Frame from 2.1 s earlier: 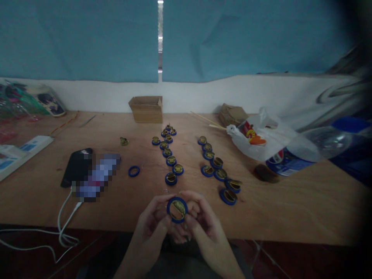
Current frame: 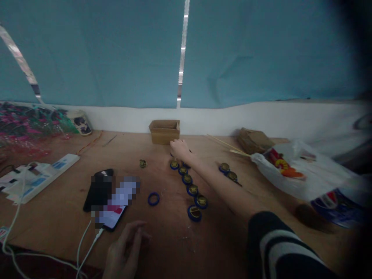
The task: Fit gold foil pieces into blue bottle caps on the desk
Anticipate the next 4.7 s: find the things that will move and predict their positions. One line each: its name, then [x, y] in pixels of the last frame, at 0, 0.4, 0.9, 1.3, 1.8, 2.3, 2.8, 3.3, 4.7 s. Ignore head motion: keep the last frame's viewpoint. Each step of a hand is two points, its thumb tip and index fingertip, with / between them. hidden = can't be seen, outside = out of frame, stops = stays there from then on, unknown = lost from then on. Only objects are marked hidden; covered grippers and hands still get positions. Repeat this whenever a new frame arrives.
blue plastic ring cap: [153, 199] [153, 199] [154, 199] [178, 220] [198, 239] [206, 261] [196, 257] [211, 276] [219, 275]
gold foil piece: [143, 164] [142, 162] [185, 162] [235, 261] [228, 262] [227, 268] [227, 275] outside [214, 278]
left hand: [142, 228]/[145, 225] [147, 227]/[151, 223] [156, 201]/[156, 189] [180, 225]/[178, 206] [200, 248]/[195, 248] [208, 275]/[202, 246] [199, 264]/[201, 242] outside/[215, 259] outside/[222, 260]
right hand: [168, 152]/[169, 147] [140, 165]/[140, 160] [182, 168]/[176, 162] [235, 269]/[225, 247] [225, 265]/[221, 248] [223, 272]/[221, 252] outside/[221, 258] outside/[217, 261] outside/[222, 255]

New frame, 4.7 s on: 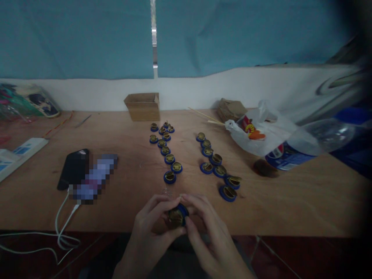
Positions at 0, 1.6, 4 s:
blue plastic ring cap: [181, 215] [175, 205] [172, 208]
gold foil piece: [175, 217] [177, 208] [173, 212]
left hand: [182, 225]/[183, 203] [172, 209]/[173, 199] [167, 202]/[168, 203]
right hand: [190, 220]/[181, 199] [182, 207]/[175, 196] unknown

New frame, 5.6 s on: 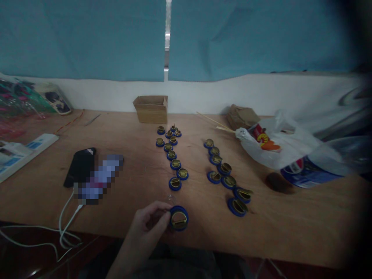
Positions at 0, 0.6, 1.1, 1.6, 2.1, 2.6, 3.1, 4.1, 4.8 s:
blue plastic ring cap: [178, 218] [177, 217] [175, 209] [175, 212] [175, 204] [169, 207] [143, 202] [149, 208] [169, 212]
gold foil piece: [179, 222] [178, 220] [175, 213] [175, 215] [176, 206] [168, 206] [143, 202] [149, 208] [170, 211]
left hand: [172, 211]/[174, 212] [171, 211]/[174, 213] [167, 207]/[170, 205] [168, 210]/[171, 210] [173, 210]/[174, 201] [170, 214]/[169, 192] [148, 207]/[139, 190] [153, 216]/[147, 198] [173, 224]/[168, 199]

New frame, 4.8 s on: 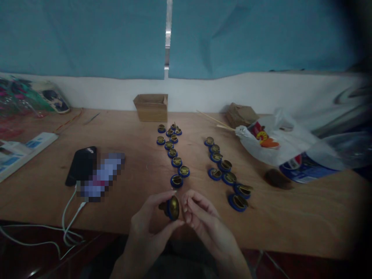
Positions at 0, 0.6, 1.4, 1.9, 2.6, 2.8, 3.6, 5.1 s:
blue plastic ring cap: [173, 208] [174, 210] [178, 217] [177, 215] [176, 212] [175, 213] [177, 212] [155, 162]
gold foil piece: [174, 207] [174, 209] [180, 216] [178, 215] [177, 212] [177, 213] [178, 212] [154, 161]
tiny metal spring: [187, 201] [182, 204] [183, 209] hidden hidden hidden [184, 210] hidden
left hand: [177, 219]/[172, 196] [176, 217]/[177, 198] [181, 222]/[183, 207] [176, 221]/[178, 208] [174, 216]/[176, 198] [174, 216]/[177, 200] [180, 225]/[176, 205] [161, 166]/[161, 158]
right hand: [187, 200]/[186, 204] [185, 201]/[183, 208] [184, 207]/[185, 216] [181, 207]/[184, 217] [181, 201]/[183, 216] [181, 203]/[183, 217] [187, 209]/[186, 223] [214, 204]/[211, 204]

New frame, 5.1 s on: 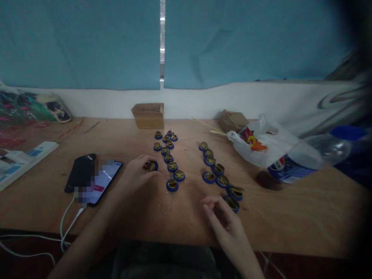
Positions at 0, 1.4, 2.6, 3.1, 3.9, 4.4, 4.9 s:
blue plastic ring cap: [151, 167] [153, 156] stops
gold foil piece: [151, 166] [153, 154] stops
blue cap with gold insert: [231, 204] [231, 205] [146, 209] [149, 202] [148, 202] [145, 202] [145, 203]
left hand: [156, 170]/[157, 162] [161, 196]/[163, 201] [150, 220]/[143, 200] [152, 209]/[147, 195] [150, 208]/[146, 195] [147, 208]/[144, 196] [147, 209]/[143, 196]
right hand: [206, 204]/[203, 205] [238, 204]/[242, 205] [170, 211]/[170, 209] [170, 203]/[168, 206] [169, 200]/[166, 201] [168, 202]/[164, 196] [167, 200]/[163, 194]

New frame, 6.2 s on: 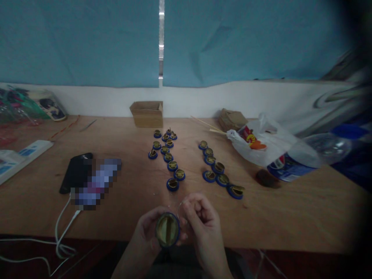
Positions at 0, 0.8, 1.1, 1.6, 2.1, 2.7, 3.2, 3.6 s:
blue cap with gold insert: [167, 230] [173, 232] [175, 223] [174, 219] [178, 226] [179, 230] stops
tiny metal spring: [180, 205] [182, 216] [191, 204] [189, 210] hidden hidden hidden hidden
left hand: [166, 234]/[176, 220] [170, 255]/[178, 222] [180, 250]/[176, 214] [184, 243]/[174, 209] [179, 229]/[184, 211] [175, 232]/[183, 217] [174, 233]/[182, 220] [180, 238]/[181, 217]
right hand: [184, 202]/[185, 206] [187, 218]/[185, 225] [192, 206]/[193, 218] [190, 208]/[189, 222] [188, 214]/[189, 228] [187, 220]/[192, 234] [185, 226]/[193, 238] [187, 229]/[195, 243]

